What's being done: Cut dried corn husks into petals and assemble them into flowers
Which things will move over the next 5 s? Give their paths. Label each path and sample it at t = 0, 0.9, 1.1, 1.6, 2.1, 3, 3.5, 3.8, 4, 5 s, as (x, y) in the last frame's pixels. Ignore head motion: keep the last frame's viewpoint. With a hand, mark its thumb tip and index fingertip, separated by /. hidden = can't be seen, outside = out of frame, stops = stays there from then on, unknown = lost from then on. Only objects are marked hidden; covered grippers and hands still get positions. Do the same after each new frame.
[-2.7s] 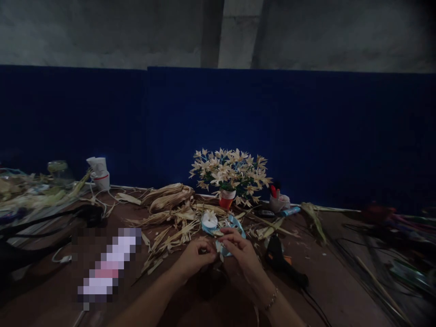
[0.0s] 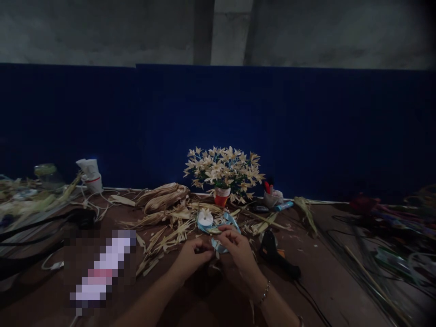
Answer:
black hot glue gun: (273, 252) (269, 246) (269, 247) (225, 243) (221, 249) (221, 248) (221, 248) (222, 246) (241, 239) (269, 252)
small corn husk flower on a thin stem: (215, 247) (205, 238) (205, 238) (200, 236) (201, 237) (201, 237) (200, 236) (202, 234) (201, 235) (198, 234)
left hand: (214, 252)/(213, 253) (204, 240)/(204, 242) (203, 240)/(203, 241) (198, 235)/(198, 237) (199, 236)/(199, 239) (199, 237)/(199, 240) (199, 236)/(200, 238) (197, 235)/(199, 237) stops
right hand: (221, 235)/(220, 241) (275, 250)/(277, 242) (282, 262)/(279, 255) (220, 247)/(221, 241) (219, 250)/(218, 251) (219, 249)/(219, 252) (220, 250)/(220, 251) (222, 253)/(220, 249) (232, 244)/(232, 238) (207, 263)/(205, 259)

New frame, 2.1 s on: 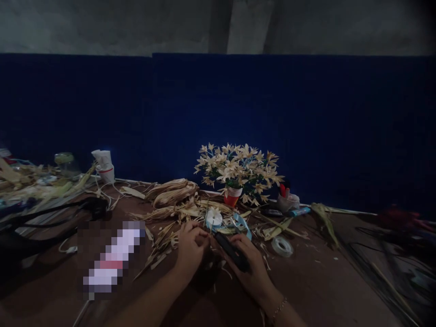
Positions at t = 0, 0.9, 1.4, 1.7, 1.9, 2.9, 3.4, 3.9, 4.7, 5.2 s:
black hot glue gun: (232, 253) (232, 252) (232, 251) (233, 249) (255, 244) (286, 261) stops
left hand: (208, 235)/(207, 238) (208, 236)/(207, 239) (208, 235)/(209, 238) (206, 234)/(208, 236) (206, 234)/(207, 236) (204, 233)/(205, 234) (208, 237)/(210, 239) (211, 242)/(212, 243) stops
right hand: (228, 253)/(228, 253) (229, 252)/(229, 254) (230, 252)/(229, 253) (232, 256)/(229, 251) (244, 248)/(243, 241) (215, 263)/(212, 259) (223, 241)/(221, 244) (225, 241)/(223, 244) (225, 241)/(223, 244) (224, 242)/(221, 241)

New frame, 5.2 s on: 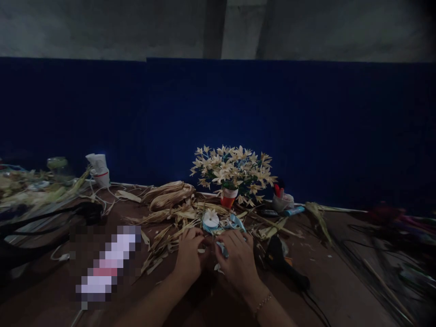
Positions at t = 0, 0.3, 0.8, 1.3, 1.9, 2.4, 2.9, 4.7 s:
black hot glue gun: (281, 261) (281, 261) (281, 261) (273, 247) (264, 232) (227, 254) (227, 255) (262, 236)
left hand: (207, 247)/(210, 246) (212, 242)/(210, 244) (213, 249)/(214, 248) (214, 245)/(211, 246) (209, 238)/(208, 241) (207, 237)/(206, 239) (208, 238)/(207, 240) (204, 235)/(204, 237)
right hand: (220, 244)/(218, 243) (231, 232)/(229, 228) (221, 234)/(220, 238) (258, 233)/(254, 226) (256, 238)/(256, 226) (228, 257)/(226, 254) (227, 257)/(227, 256) (251, 240)/(256, 229)

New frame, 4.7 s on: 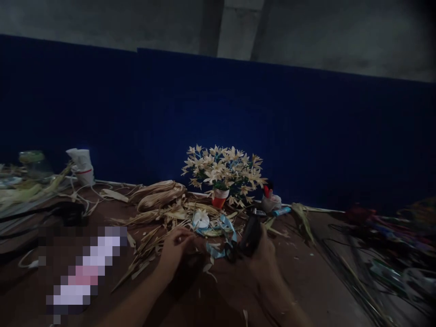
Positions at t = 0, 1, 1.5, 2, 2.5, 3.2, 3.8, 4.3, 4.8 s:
black hot glue gun: (251, 236) (262, 265) (262, 265) (262, 265) (262, 265) (262, 265) (272, 249) (222, 221) (222, 226)
small corn husk flower on a thin stem: (196, 234) (188, 229) (192, 233) (194, 233) (194, 234) (192, 232) (195, 235) (202, 238) (206, 243)
left hand: (193, 235)/(193, 237) (186, 230)/(187, 231) (192, 234)/(190, 236) (192, 234)/(190, 236) (192, 235)/(191, 236) (191, 231)/(192, 234) (194, 234)/(195, 238) (199, 241)/(200, 244) (204, 254)/(206, 246)
right hand: (239, 240)/(245, 230) (198, 250)/(191, 248) (201, 228)/(200, 229) (201, 230)/(199, 230) (201, 230)/(199, 230) (248, 238)/(248, 234) (270, 256)/(270, 243) (211, 231)/(213, 230) (209, 238)/(212, 235)

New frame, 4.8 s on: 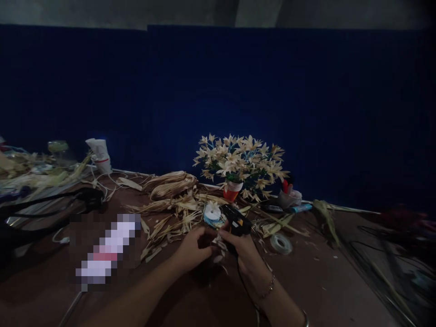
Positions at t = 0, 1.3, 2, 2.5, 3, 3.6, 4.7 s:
left hand: (216, 247)/(218, 238) (209, 236)/(210, 237) (212, 237)/(209, 239) (214, 240)/(211, 240) (213, 239)/(210, 241) (211, 236)/(210, 238) (209, 231)/(208, 233)

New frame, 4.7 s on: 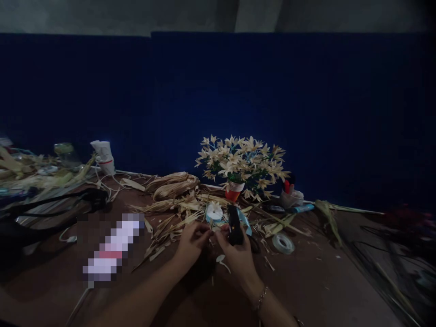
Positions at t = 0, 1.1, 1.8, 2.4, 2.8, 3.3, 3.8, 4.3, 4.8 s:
left hand: (211, 231)/(210, 232) (215, 236)/(214, 236) (217, 238)/(216, 238) (211, 236)/(213, 237) stops

